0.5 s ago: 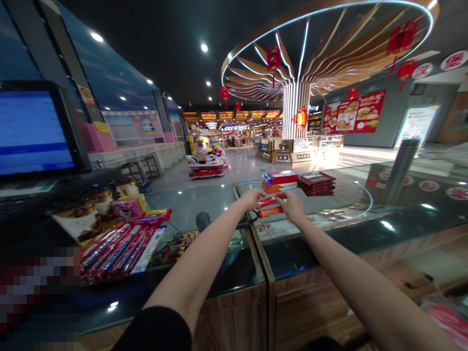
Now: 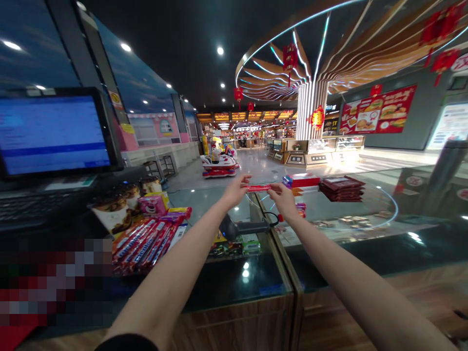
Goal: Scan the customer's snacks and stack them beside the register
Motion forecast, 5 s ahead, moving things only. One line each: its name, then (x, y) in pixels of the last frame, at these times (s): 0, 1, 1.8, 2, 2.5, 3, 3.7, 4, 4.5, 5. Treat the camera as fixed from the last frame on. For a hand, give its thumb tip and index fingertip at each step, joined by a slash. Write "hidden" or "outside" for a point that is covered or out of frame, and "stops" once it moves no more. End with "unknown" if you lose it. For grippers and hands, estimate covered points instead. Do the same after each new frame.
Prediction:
red candy roll: (258, 188) (223, 210) (222, 215) (222, 214) (218, 214) stops
left hand: (246, 191)/(252, 178) (209, 216)/(212, 206) (213, 223)/(215, 216) (213, 221)/(215, 216) (208, 221)/(211, 216) (209, 222)/(211, 217) (209, 222)/(210, 217) (208, 223)/(210, 216) (198, 224)/(210, 214) (197, 224)/(210, 214)
right hand: (268, 190)/(268, 186) (232, 194)/(230, 207) (233, 202)/(233, 212) (237, 217)/(234, 214) (244, 240)/(239, 226) stops

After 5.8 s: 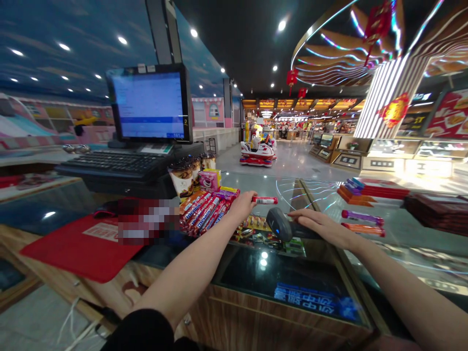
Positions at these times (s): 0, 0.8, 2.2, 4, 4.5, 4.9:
red candy roll: (265, 200) (260, 194) (221, 191) (223, 187) stops
left hand: (256, 204)/(258, 197) (249, 197)/(253, 191) (210, 191)/(216, 184) (270, 183)/(273, 182) (320, 193)/(323, 193) unknown
right hand: (298, 219)/(289, 218) (272, 195)/(268, 195) unknown

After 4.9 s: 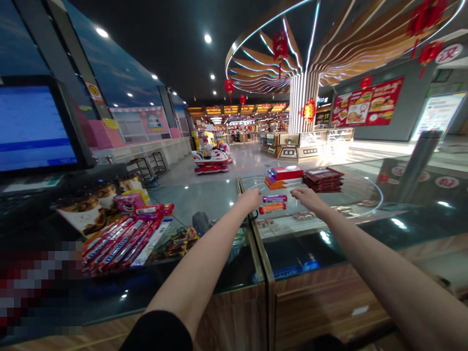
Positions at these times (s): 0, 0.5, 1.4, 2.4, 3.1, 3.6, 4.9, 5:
purple candy roll: (274, 199) (275, 198) (243, 184) (200, 207) (199, 210) stops
right hand: (293, 193)/(289, 194) (287, 196)/(282, 199) (257, 185)/(252, 186) (214, 201)/(212, 208) (217, 207)/(213, 208) (225, 240)/(216, 227) (225, 231)/(220, 221) (225, 230)/(220, 220)

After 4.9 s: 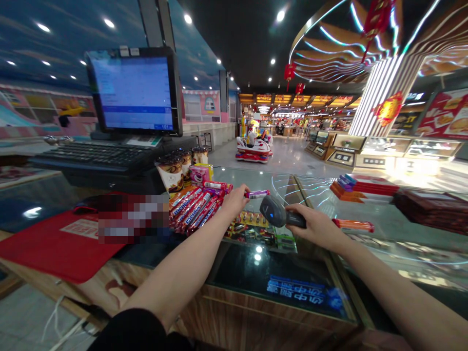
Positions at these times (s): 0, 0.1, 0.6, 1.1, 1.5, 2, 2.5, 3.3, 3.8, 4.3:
purple candy roll: (257, 194) (257, 193) (263, 184) (263, 185) (263, 186) (263, 185) (262, 185) (263, 187) (258, 179) (235, 170)
dark gray barcode scanner: (279, 213) (279, 212) (280, 208) (281, 207) (281, 207) (281, 207) (274, 219) stops
left hand: (249, 200)/(249, 194) (248, 198)/(250, 192) (252, 188)/(253, 182) (253, 189)/(255, 183) (253, 189)/(255, 182) (252, 190)/(254, 183) (251, 189)/(253, 182) (252, 190)/(255, 183) (245, 184)/(247, 176) (220, 168)/(225, 163)
right hand: (291, 226)/(285, 213) (291, 225)/(285, 212) (291, 222)/(286, 210) (291, 222)/(286, 208) (291, 222)/(286, 208) (291, 222)/(287, 208) (286, 233)/(279, 212) (283, 200)/(278, 192) (272, 185)/(268, 185) (246, 173)/(244, 176)

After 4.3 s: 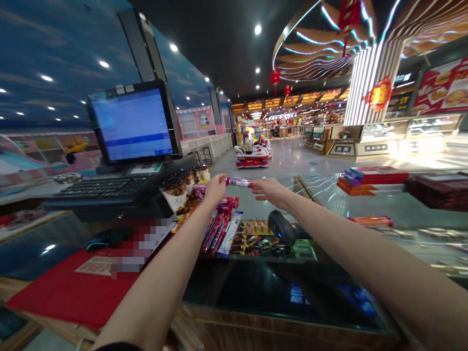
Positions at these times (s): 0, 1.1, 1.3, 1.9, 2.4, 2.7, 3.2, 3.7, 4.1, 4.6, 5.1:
purple candy roll: (239, 182) (223, 195) (225, 195) (225, 198) (225, 197) (226, 196) (222, 198) stops
left hand: (224, 182)/(228, 176) (214, 190)/(215, 196) (217, 192)/(216, 196) (220, 193)/(221, 195) (222, 195)/(224, 195) (222, 196)/(224, 196) (216, 195)/(223, 192) (241, 189)/(249, 188) (281, 186)/(285, 188) (339, 203)/(337, 200) (352, 219)/(352, 211)
right hand: (250, 183)/(249, 187) (232, 187)/(234, 195) (232, 188)/(234, 196) (231, 191)/(231, 199) (229, 193)/(229, 201) (236, 191)/(235, 196) (258, 186)/(257, 189) (307, 186)/(304, 191) (354, 190)/(349, 194) (386, 201)/(377, 200) (388, 218)/(377, 208)

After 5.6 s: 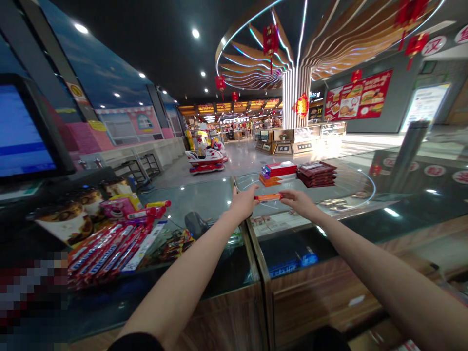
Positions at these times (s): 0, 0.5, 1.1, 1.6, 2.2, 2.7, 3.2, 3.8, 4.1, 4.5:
orange candy roll: (268, 197) (248, 182) (205, 187) (187, 206) (189, 215) stops
dark gray barcode scanner: (197, 224) (197, 224) (197, 224) (197, 224) (197, 224) (197, 224) (202, 233) (202, 227) (200, 231) (201, 231)
left hand: (258, 201)/(259, 190) (238, 184)/(237, 184) (195, 192)/(198, 187) (182, 213)/(181, 210) (183, 221)/(184, 216) (182, 222)/(182, 218) (182, 223)/(182, 218) (182, 223)/(182, 219) (182, 223)/(182, 218) (178, 224)/(182, 217)
right hand: (280, 201)/(277, 194) (263, 186)/(261, 183) (223, 186)/(219, 184) (203, 195)/(203, 202) (199, 201)/(205, 213) (207, 209)/(207, 210) (218, 243)/(211, 223) (218, 235)/(211, 223) (216, 238)/(210, 227) (217, 239)/(211, 228)

